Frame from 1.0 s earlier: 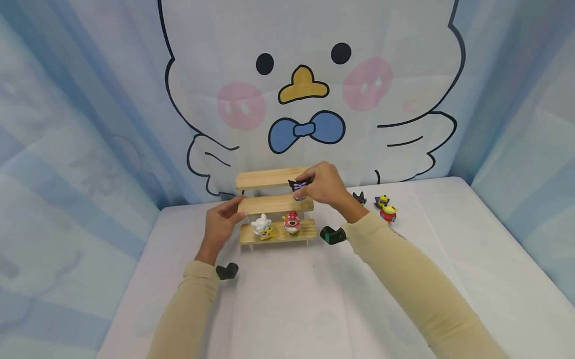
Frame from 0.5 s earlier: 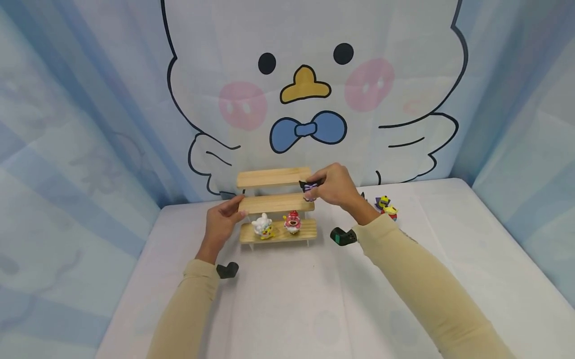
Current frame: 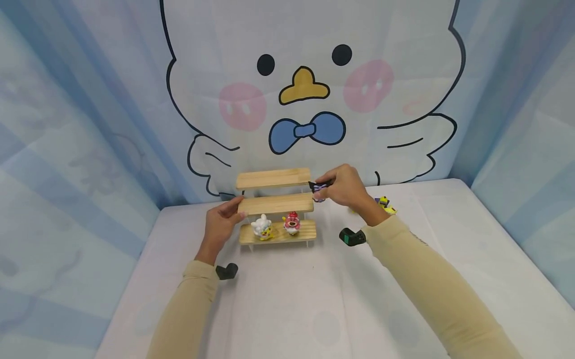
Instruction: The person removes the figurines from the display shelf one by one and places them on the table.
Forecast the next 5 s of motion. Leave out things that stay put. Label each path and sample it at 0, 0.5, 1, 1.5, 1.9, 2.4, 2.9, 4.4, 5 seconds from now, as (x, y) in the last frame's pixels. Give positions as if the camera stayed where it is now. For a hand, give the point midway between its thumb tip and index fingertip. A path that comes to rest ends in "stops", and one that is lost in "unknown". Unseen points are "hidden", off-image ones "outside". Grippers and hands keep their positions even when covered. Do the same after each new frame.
black and purple figurine: (319, 191) (327, 193) (334, 195) (340, 197) (344, 198) (349, 200) (352, 202) (356, 206) (357, 207)
right hand: (315, 190) (325, 191) (331, 193) (337, 196) (342, 197) (346, 198) (350, 199) (354, 204) (355, 207)

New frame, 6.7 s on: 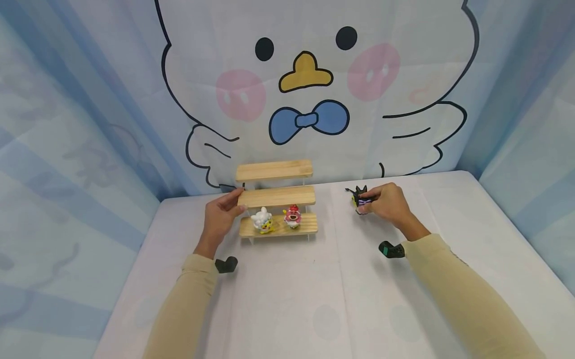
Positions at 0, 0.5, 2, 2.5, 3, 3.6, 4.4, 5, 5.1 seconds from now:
right hand: (359, 203) (360, 204) (358, 206) (358, 208) (358, 209) (362, 205) (337, 206) (299, 211) (295, 211)

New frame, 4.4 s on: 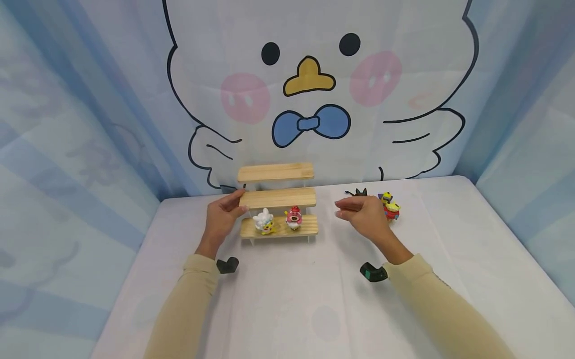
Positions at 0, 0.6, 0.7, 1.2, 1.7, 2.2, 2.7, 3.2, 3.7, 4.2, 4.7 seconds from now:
pink bear figurine: (294, 218) (294, 218) (294, 218) (296, 218) (307, 218) (322, 218) (336, 215) (349, 216) (359, 217) (368, 218) (374, 218)
right hand: (338, 208) (301, 213) (297, 213) (291, 214) (305, 212) (318, 212) (333, 210) (347, 209) (358, 210) (367, 210) (372, 211)

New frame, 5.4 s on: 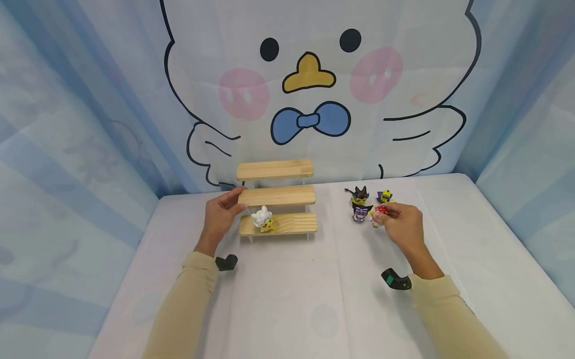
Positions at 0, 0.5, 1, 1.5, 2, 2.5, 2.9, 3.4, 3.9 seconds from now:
pink bear figurine: (380, 216) (385, 216) (388, 218) (391, 218) (394, 220) stops
right hand: (377, 209) (382, 209) (387, 209) (390, 210) (392, 211) (394, 212) stops

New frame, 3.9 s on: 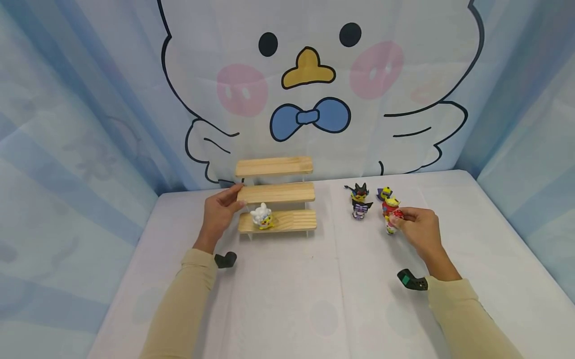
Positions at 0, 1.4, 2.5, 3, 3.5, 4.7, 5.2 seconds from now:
white and yellow figurine: (261, 216) (261, 216) (261, 216) (261, 216) (261, 215) (293, 211) (309, 210)
right hand: (394, 213) (403, 209) (302, 216) (268, 214) (260, 214) (291, 210) (308, 209)

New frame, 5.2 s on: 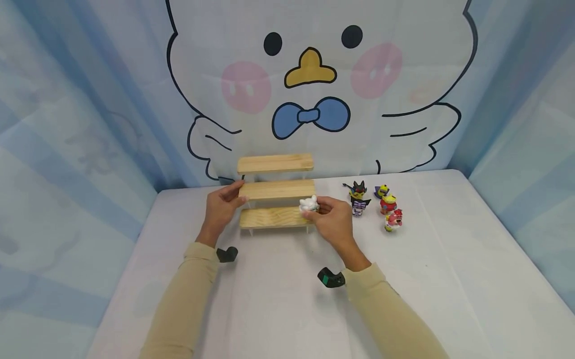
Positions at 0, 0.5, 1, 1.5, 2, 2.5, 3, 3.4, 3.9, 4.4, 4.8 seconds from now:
white and yellow figurine: (309, 206) (321, 206) (332, 207) (340, 209) (344, 210) (348, 211) (352, 213) (354, 214) stops
right hand: (308, 205) (322, 204) (333, 206) (340, 207) (344, 208) (348, 210) (352, 211) (354, 213) stops

